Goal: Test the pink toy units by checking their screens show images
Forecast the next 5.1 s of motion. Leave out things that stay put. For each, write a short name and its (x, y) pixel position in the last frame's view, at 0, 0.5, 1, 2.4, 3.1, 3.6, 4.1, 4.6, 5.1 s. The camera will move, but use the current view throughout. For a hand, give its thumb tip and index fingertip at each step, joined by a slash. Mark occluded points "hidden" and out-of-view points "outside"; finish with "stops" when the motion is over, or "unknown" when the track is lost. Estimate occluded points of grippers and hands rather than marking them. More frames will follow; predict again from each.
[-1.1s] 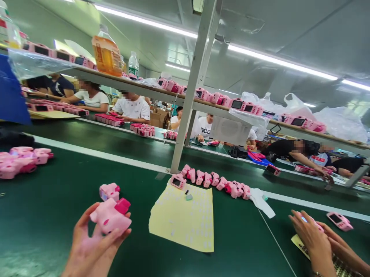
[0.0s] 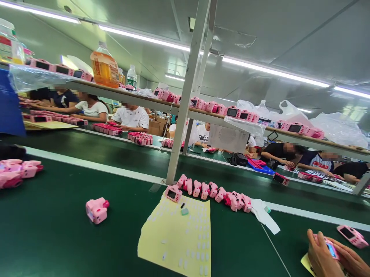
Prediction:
pink toy camera: hidden hidden (177, 149) (190, 158) (190, 158) (189, 158) (190, 161) (186, 168) (186, 168)
pink toy camera: hidden hidden (237, 165) (218, 165) (217, 165) (216, 165) (212, 168) (206, 172) (206, 172)

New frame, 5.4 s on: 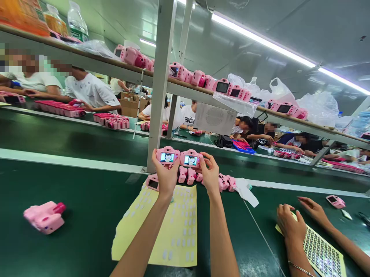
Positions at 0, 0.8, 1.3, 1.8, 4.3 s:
pink toy camera: (168, 156) (147, 218) (144, 236) (144, 247) (144, 247)
pink toy camera: (191, 159) (191, 206) outside outside outside
left hand: (174, 154)/(159, 146) (160, 209)/(150, 201) (150, 236)/(138, 226) outside unknown
right hand: (199, 155)/(199, 154) (204, 202)/(199, 192) outside/(193, 269) outside outside

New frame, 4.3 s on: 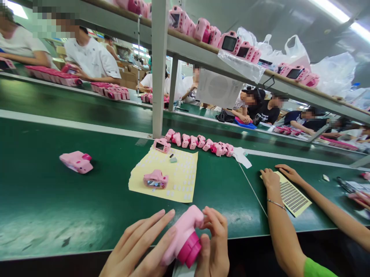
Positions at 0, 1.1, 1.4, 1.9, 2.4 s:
pink toy camera: (184, 237) (169, 235) (170, 236) (170, 236) (139, 226)
right hand: (207, 235)/(203, 213) (184, 222)/(173, 224) (187, 224)/(173, 223) (179, 231)/(172, 225) (168, 160)/(172, 157)

